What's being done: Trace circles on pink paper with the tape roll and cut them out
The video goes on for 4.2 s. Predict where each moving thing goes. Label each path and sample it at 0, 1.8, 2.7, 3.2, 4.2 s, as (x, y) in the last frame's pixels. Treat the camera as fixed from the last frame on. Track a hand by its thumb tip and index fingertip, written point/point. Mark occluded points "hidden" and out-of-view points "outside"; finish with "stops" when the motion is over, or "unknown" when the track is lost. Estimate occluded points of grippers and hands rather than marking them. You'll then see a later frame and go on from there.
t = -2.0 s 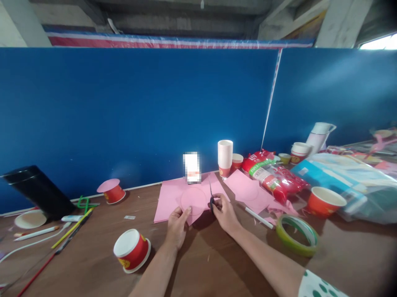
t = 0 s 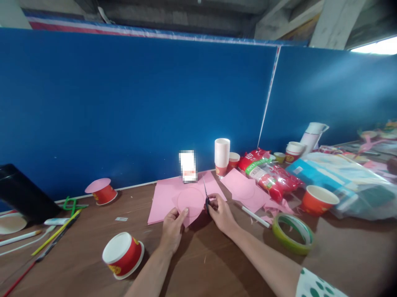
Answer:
pink paper piece with traced circle: (191, 202) (191, 203) (188, 202) (186, 202) (183, 197)

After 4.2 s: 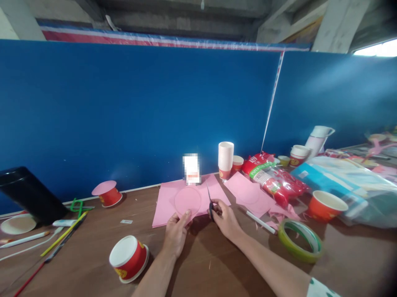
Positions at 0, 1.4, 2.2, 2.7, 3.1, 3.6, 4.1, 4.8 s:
black-handled scissors: (211, 205) (206, 212) stops
right hand: (210, 210)/(209, 202) (201, 220)/(201, 209) stops

